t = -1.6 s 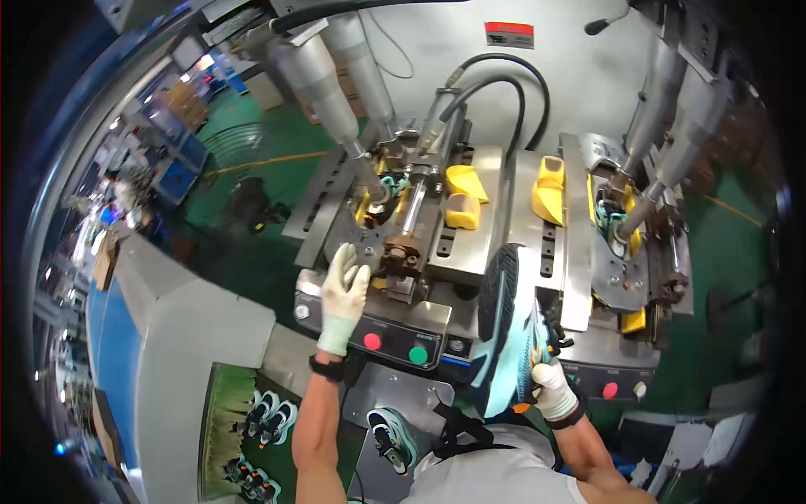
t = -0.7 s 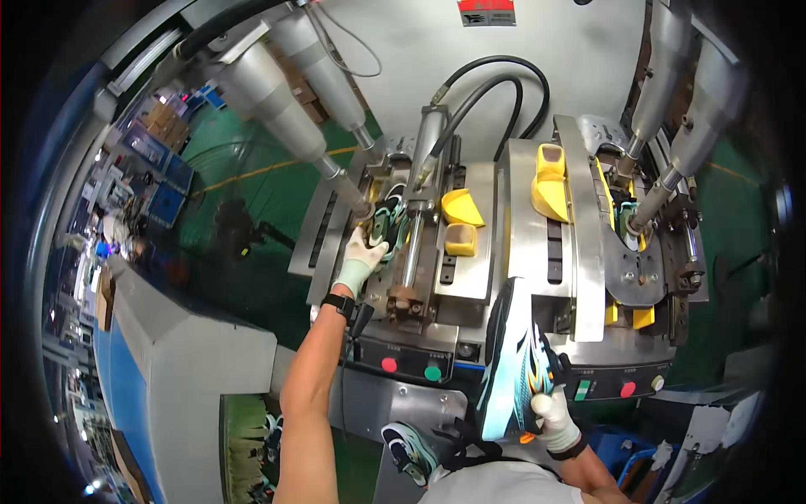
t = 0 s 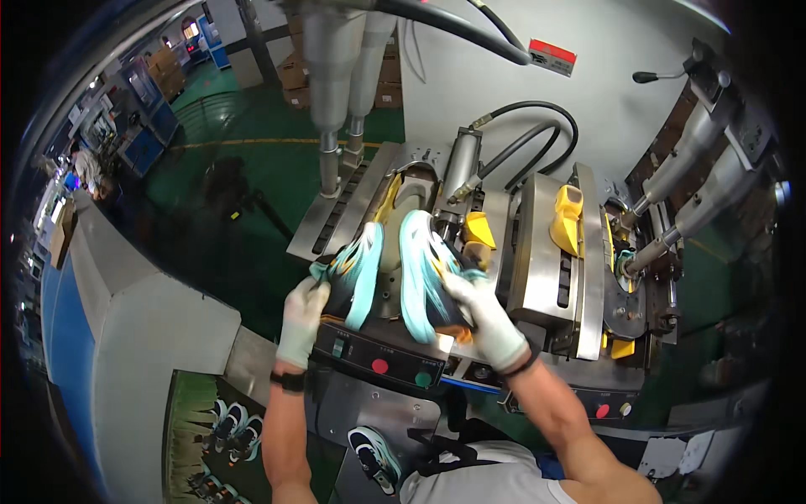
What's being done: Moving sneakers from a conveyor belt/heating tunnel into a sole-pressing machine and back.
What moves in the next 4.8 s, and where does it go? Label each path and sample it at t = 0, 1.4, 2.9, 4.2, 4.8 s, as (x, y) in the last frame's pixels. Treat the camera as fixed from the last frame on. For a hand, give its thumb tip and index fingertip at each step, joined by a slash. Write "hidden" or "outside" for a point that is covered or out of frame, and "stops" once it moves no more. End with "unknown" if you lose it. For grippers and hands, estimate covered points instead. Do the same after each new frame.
black and turquoise sneaker: (431, 277) (399, 221) hidden hidden hidden
black and turquoise sneaker: (351, 275) (339, 471) (677, 492) (677, 492) hidden
black and turquoise sneaker: (375, 460) (376, 441) hidden hidden hidden
left hand: (329, 287)/(331, 285) (350, 486)/(341, 476) outside/(644, 493) (513, 424)/(504, 418) (546, 395)/(535, 390)
right hand: (446, 277)/(439, 269) (373, 467)/(386, 450) unknown

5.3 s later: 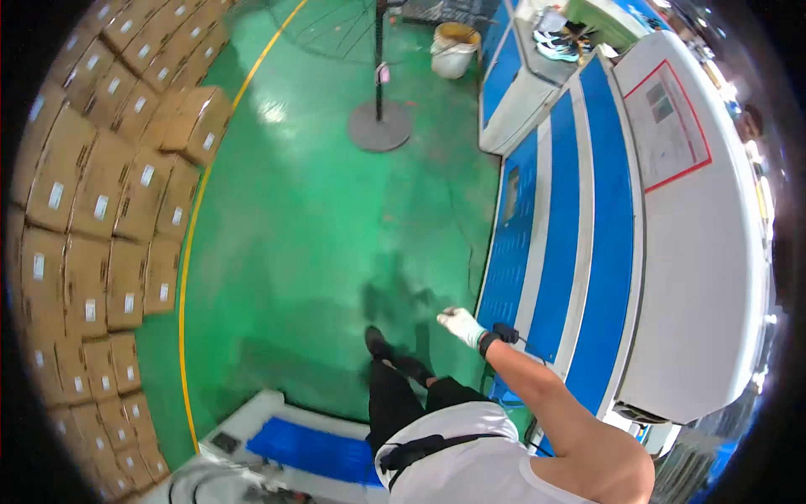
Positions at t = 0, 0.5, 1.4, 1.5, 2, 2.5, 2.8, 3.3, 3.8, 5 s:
black pedestal fan: (379, 38) (379, 38) (379, 38) (379, 38) (394, 149) (289, 150) (318, 161) (372, 155) (425, 117) hidden
left hand: (341, 447)/(333, 446) (248, 326)/(245, 327) (325, 12)/(337, 8) (331, 11)/(344, 7) (379, 39)/(381, 49) (360, 41)/(368, 49) (353, 45)/(366, 55) (367, 56)/(383, 62) (384, 54)/(399, 53) (417, 298)/(430, 303)
right hand: (435, 316)/(442, 312) (420, 235)/(426, 241) (304, 159)/(303, 162) (296, 160)/(294, 163) (306, 56)/(312, 67) (340, 65)/(341, 68) (340, 68)/(340, 71) (347, 82)/(349, 84) (241, 158)/(245, 156) (245, 346)/(245, 341)

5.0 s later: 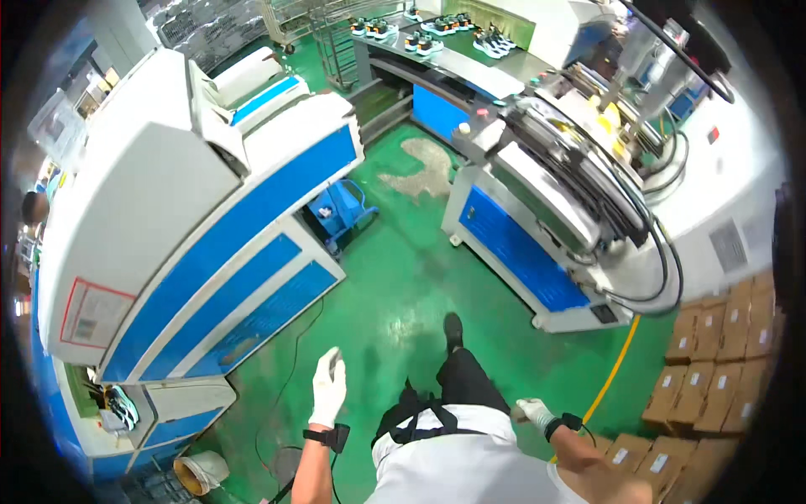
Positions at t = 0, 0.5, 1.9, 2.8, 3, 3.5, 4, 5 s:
black and turquoise sneaker: hidden hidden hidden hidden hidden hidden (562, 65) (583, 189)
black and turquoise sneaker: (437, 28) (437, 28) (437, 28) (437, 28) (437, 28) (445, 39) (451, 47) (475, 84)
left hand: (340, 371)/(335, 359) (316, 196)/(307, 173) (291, 119)/(275, 116) (385, 1)/(381, 2) (429, 13)/(432, 8) (445, 31)/(444, 32) (478, 21)/(484, 23) (585, 188)/(587, 195)
right hand: (518, 403)/(516, 406) (444, 215)/(448, 222) (430, 89)/(428, 91) (385, 15)/(382, 24) (405, 23)/(405, 30) (477, 71)/(482, 87) (475, 39)/(485, 54) (462, 70)/(462, 100)

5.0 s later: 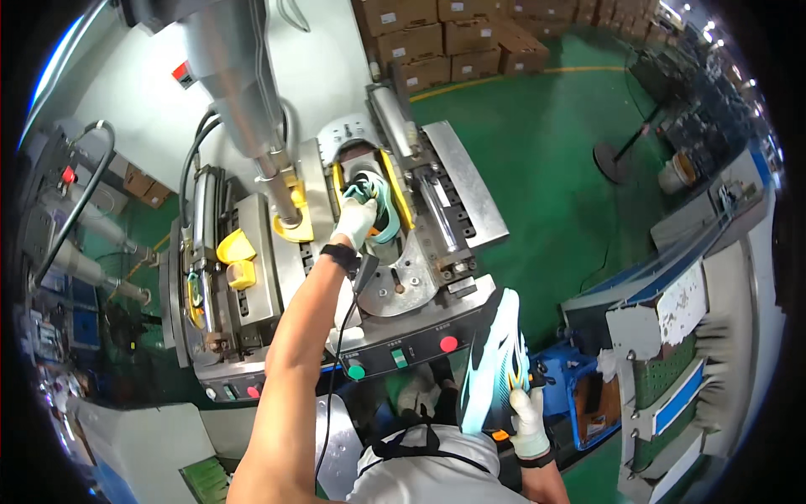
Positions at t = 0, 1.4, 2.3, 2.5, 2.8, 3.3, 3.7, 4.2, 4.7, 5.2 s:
black and turquoise sneaker: (195, 292) (195, 292) (197, 286) (218, 278) (187, 293) (282, 459) (317, 463) (318, 465) (331, 445) (614, 423)
black and turquoise sneaker: (374, 205) (333, 450) (333, 450) (333, 450) (333, 450) (333, 450) (333, 450) (333, 450) (346, 447) (644, 458)
black and turquoise sneaker: (501, 365) (390, 178) (390, 178) (390, 178) (390, 178) (390, 178) hidden hidden hidden hidden
black and turquoise sneaker: hidden (285, 492) (286, 376) (349, 374) (286, 359) (233, 246) (235, 231) (212, 235) (212, 235) hidden
left hand: (373, 203)/(367, 203) (293, 482)/(278, 480) (200, 302)/(183, 284) (219, 274)/(200, 268) (178, 290)/(164, 285) (287, 470)/(276, 473) (335, 469)/(322, 474) (340, 476)/(320, 478) (345, 470)/(324, 459) (589, 455)/(597, 424)
right hand: (515, 395)/(511, 360) (402, 377)/(374, 349) (309, 399)/(304, 369) (378, 412)/(369, 366) (311, 388)/(309, 355) (219, 257)/(227, 254) (216, 250)/(223, 249) (311, 408)/(280, 386) (349, 453)/(363, 430) (643, 465)/(653, 459)

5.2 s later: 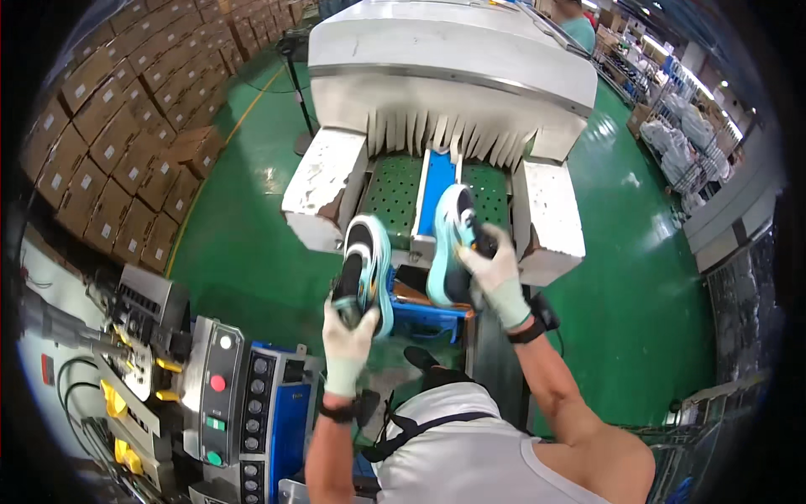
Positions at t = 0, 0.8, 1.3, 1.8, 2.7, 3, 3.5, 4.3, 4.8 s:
black and turquoise sneaker: (364, 273) (412, 125) stops
black and turquoise sneaker: (455, 246) (496, 137) stops
black and turquoise sneaker: outside outside outside outside (196, 365) (187, 378) (197, 386) (185, 359) (185, 341)
left hand: (375, 315)/(350, 292) (334, 401)/(317, 399) outside outside (191, 429)/(168, 420) (214, 449)/(195, 441) (217, 455)/(196, 447) (137, 383)/(126, 378) (148, 360)/(144, 366)
right hand: (460, 249)/(482, 230) (353, 302)/(342, 283) (367, 358)/(365, 352) outside (221, 365)/(223, 362) (213, 378)/(213, 370) (224, 385)/(226, 379) (217, 363)/(217, 350) (221, 353)/(221, 338)

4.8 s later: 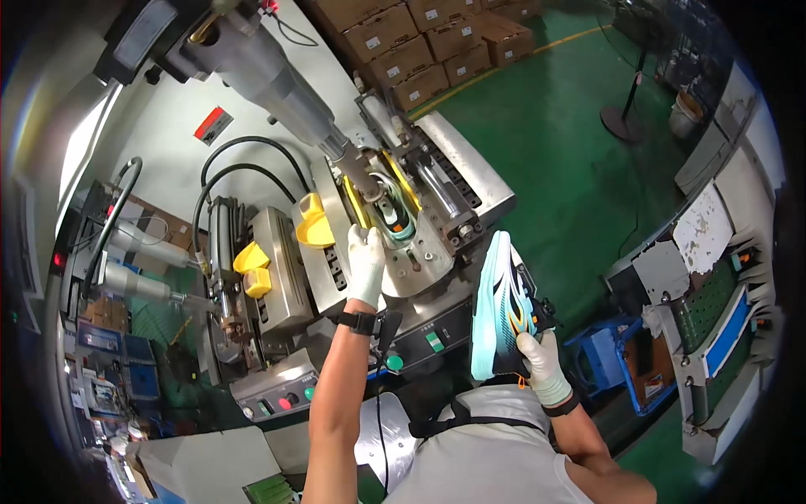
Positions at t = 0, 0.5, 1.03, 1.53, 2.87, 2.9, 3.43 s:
black and turquoise sneaker: (392, 208) (380, 212) (372, 417) (381, 445) stops
black and turquoise sneaker: hidden hidden hidden hidden (216, 334) (216, 334) (251, 308)
black and turquoise sneaker: (506, 307) (497, 313) (389, 204) (365, 222) (371, 186) stops
black and turquoise sneaker: (345, 498) (345, 498) (345, 498) (345, 498) (359, 397) (358, 389) (423, 360)
left hand: (374, 228)/(358, 223) (372, 215)/(376, 211) (369, 452)/(363, 438) (414, 457)/(393, 462) (264, 421)/(246, 405) (257, 406)/(240, 391) (259, 302)/(245, 303)
right hand: (520, 337)/(516, 307) (523, 350)/(524, 322) (392, 203)/(404, 196) (374, 245)/(377, 221) (322, 432)/(314, 420) (317, 424)/(309, 409) (363, 380)/(362, 343)

